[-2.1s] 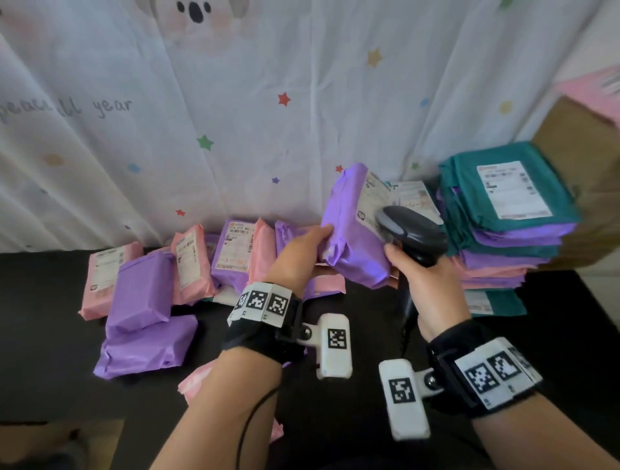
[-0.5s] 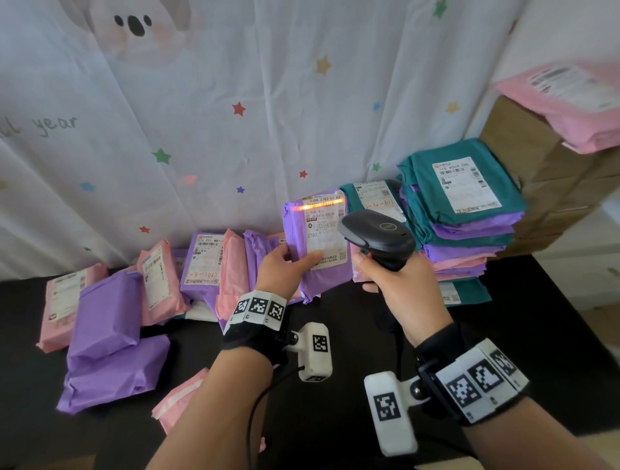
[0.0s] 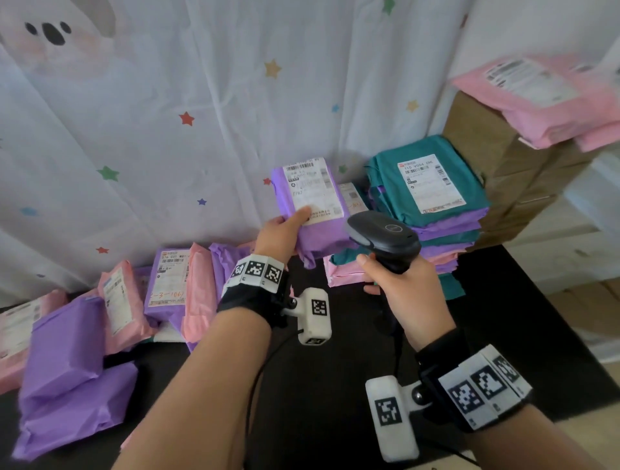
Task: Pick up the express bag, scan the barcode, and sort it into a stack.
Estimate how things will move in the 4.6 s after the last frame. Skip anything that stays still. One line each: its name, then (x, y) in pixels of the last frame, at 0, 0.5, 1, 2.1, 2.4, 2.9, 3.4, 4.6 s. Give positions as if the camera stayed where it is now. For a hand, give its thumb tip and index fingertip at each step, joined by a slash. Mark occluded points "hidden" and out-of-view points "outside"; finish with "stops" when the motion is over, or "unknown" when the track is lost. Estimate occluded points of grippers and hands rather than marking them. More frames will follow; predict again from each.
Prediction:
black barcode scanner: (386, 242) (435, 235) (438, 233) (325, 320) (281, 373) (269, 394) (253, 358) (497, 234)
thick purple express bag: (312, 206) (358, 193) (362, 193) (360, 188) stops
pink express bag: (151, 440) (151, 440) (151, 440) (151, 440) (176, 447) (171, 445) (174, 343) (371, 210)
left hand: (310, 208)/(307, 224) (356, 187)/(353, 205) (360, 183)/(354, 209) (217, 405)/(211, 384) (227, 447)/(180, 450) outside/(146, 462) (127, 390)/(136, 376) (361, 256)/(345, 237)
right hand: (359, 258)/(362, 255) (410, 248)/(418, 239) (416, 246)/(423, 243) (311, 345)/(316, 338) (268, 403)/(276, 392) (255, 423)/(264, 412) (223, 386)/(241, 356) (466, 248)/(470, 242)

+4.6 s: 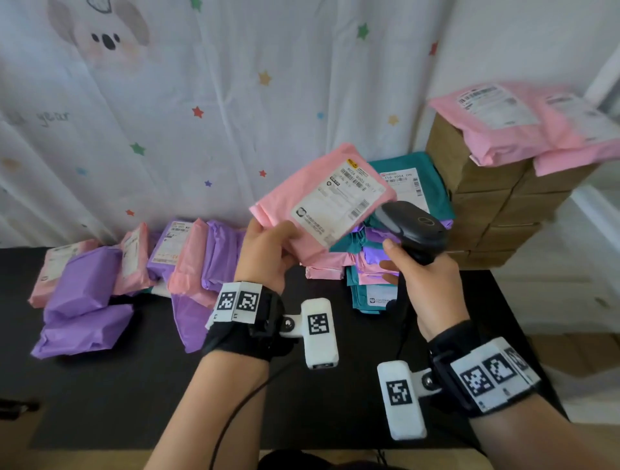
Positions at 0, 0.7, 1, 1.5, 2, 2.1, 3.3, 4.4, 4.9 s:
black barcode scanner: (413, 232) (366, 209) (346, 208) (342, 205) (383, 200) (414, 194) outside (327, 239) (274, 258)
pink express bag: (325, 202) (303, 197) (272, 182) (269, 180) (300, 152) (326, 119) outside hidden hidden
purple express bag: (222, 254) (222, 254) (222, 254) (222, 254) (222, 254) (222, 254) (222, 254) (222, 254) (219, 239)
left hand: (297, 234)/(290, 218) (314, 250)/(308, 241) (292, 232)/(283, 223) (289, 231)/(280, 220) (319, 213)/(309, 206) (349, 189)/(334, 185) (595, 128)/(559, 109) (250, 266)/(251, 255) (218, 260)/(205, 249)
right hand: (384, 240)/(391, 236) (342, 223)/(350, 214) (322, 218)/(329, 216) (319, 215)/(326, 215) (357, 213)/(361, 211) (385, 207)/(392, 202) outside (308, 259)/(317, 258) (260, 276)/(265, 273)

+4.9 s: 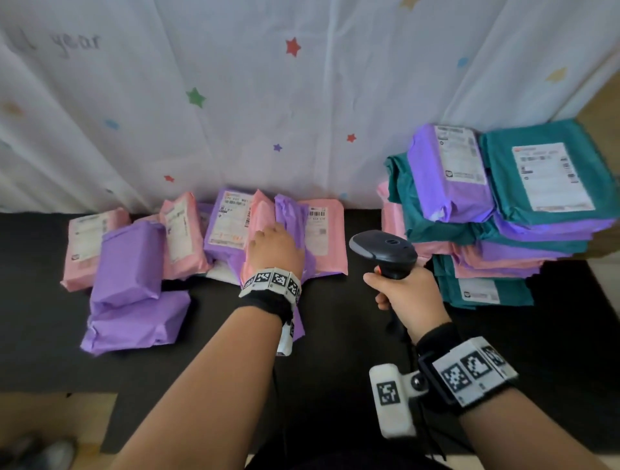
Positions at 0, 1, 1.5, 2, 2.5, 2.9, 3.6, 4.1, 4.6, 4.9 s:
black barcode scanner: (386, 254) (489, 226) (480, 222) (491, 218) (452, 236) (445, 244) (504, 231) (601, 224) (575, 218) (504, 222)
purple express bag: (291, 218) (390, 238) (415, 281) (404, 282) (360, 224) (358, 224) (394, 193) (470, 156) (479, 158) (483, 161)
left hand: (297, 247)/(277, 232) (332, 255)/(345, 239) (355, 252)/(381, 214) (386, 287)/(377, 271) (362, 228)/(353, 222) (362, 229)/(351, 219) (393, 188)/(381, 185) (461, 151)/(442, 145) (472, 145)/(426, 131) (389, 194)/(386, 184)
right hand: (366, 276)/(374, 272) (453, 229)/(453, 233) (460, 264)/(460, 256) (461, 247)/(464, 243) (425, 255)/(426, 254) (421, 263)/(425, 255) (467, 250)/(471, 251) (552, 236)/(569, 230) (535, 232)/(548, 227) (472, 239)/(476, 237)

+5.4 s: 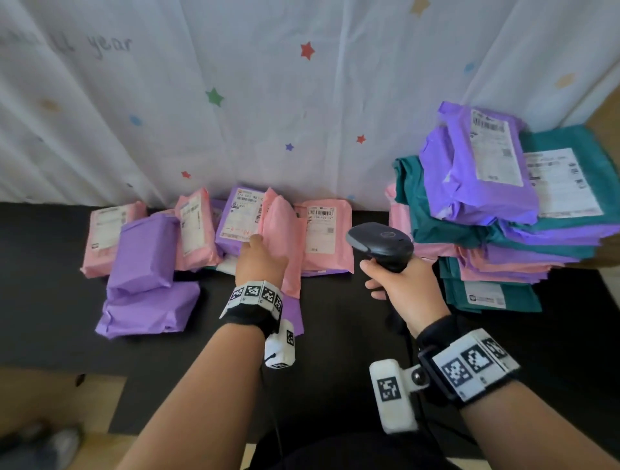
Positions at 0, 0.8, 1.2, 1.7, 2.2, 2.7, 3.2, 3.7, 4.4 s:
black barcode scanner: (382, 246) (431, 226) (456, 216) (449, 201) (408, 226) (401, 241) (387, 245) (396, 240) outside
pink express bag: (282, 237) (327, 201) (361, 233) (342, 212) (363, 294) (320, 224) (307, 220) (307, 217) (531, 136)
left hand: (281, 261)/(261, 240) (271, 238)/(278, 235) (294, 241)/(304, 239) (279, 240)/(277, 222) (333, 282)/(339, 266) (316, 247)/(305, 230) (307, 239)/(297, 224) (305, 234)/(296, 219) (526, 133)/(496, 110)
right hand: (363, 262)/(368, 259) (402, 233)/(404, 234) (427, 214)/(418, 222) (406, 226)/(418, 214) (405, 257)/(423, 259) (373, 258)/(378, 247) (364, 264)/(372, 250) (370, 259)/(378, 250) (576, 241)/(582, 230)

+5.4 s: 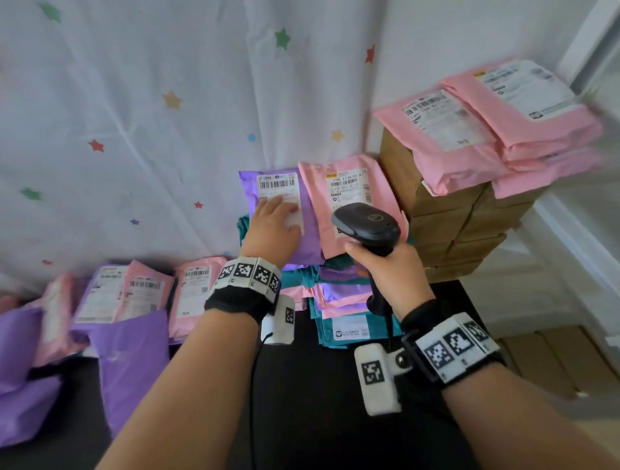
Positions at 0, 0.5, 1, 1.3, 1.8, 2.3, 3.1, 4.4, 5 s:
black barcode scanner: (367, 229) (371, 230) (373, 230) (365, 235) (237, 305) (202, 340) (180, 306) (148, 322) (145, 323)
flat purple express bag: (134, 366) (134, 366) (134, 366) (134, 366) (124, 355) (125, 373) (138, 344) (122, 305) (131, 303)
left hand: (291, 224)/(294, 203) (270, 208)/(243, 194) (272, 252)/(244, 229) (243, 233)/(245, 236) (129, 372)/(111, 350) (123, 381)/(111, 386) (91, 363)/(115, 347) (88, 323)/(93, 318) (93, 321)/(98, 318)
right hand: (347, 243)/(355, 236) (350, 246)/(357, 238) (351, 245)/(359, 243) (343, 253)/(347, 252) (218, 324)/(229, 325) (179, 360)/(196, 353) (167, 336)/(161, 324) (123, 342)/(143, 331) (124, 341)/(132, 332)

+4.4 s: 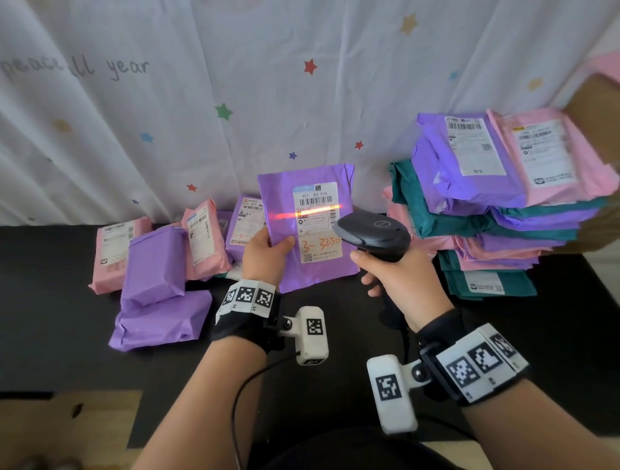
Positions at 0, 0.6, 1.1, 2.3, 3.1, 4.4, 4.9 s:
black barcode scanner: (374, 235) (388, 233) (502, 218) (506, 230) (430, 262) (395, 286) (412, 312)
flat purple express bag: (310, 226) (314, 226) (412, 142) (543, 154) stops
pink express bag: (329, 233) (329, 233) (329, 233) (329, 233) (335, 244) (335, 332) (338, 325)
slim pink express bag: (284, 228) (284, 228) (284, 228) (284, 228) (284, 228) (263, 296) (262, 296)
boxy purple express bag: (246, 224) (246, 224) (246, 224) (246, 224) (246, 224) (257, 255) (257, 257)
left hand: (288, 236)/(288, 233) (293, 235)/(292, 234) (393, 158)/(390, 156) (384, 197)/(377, 178) (340, 261)/(316, 239) (329, 342)/(305, 307) (331, 331)/(317, 304)
right hand: (354, 250)/(359, 245) (365, 247)/(372, 240) (470, 228)/(477, 224) (484, 244)/(488, 241) (413, 273)/(417, 270) (380, 301)/(385, 298) (392, 320)/(402, 313)

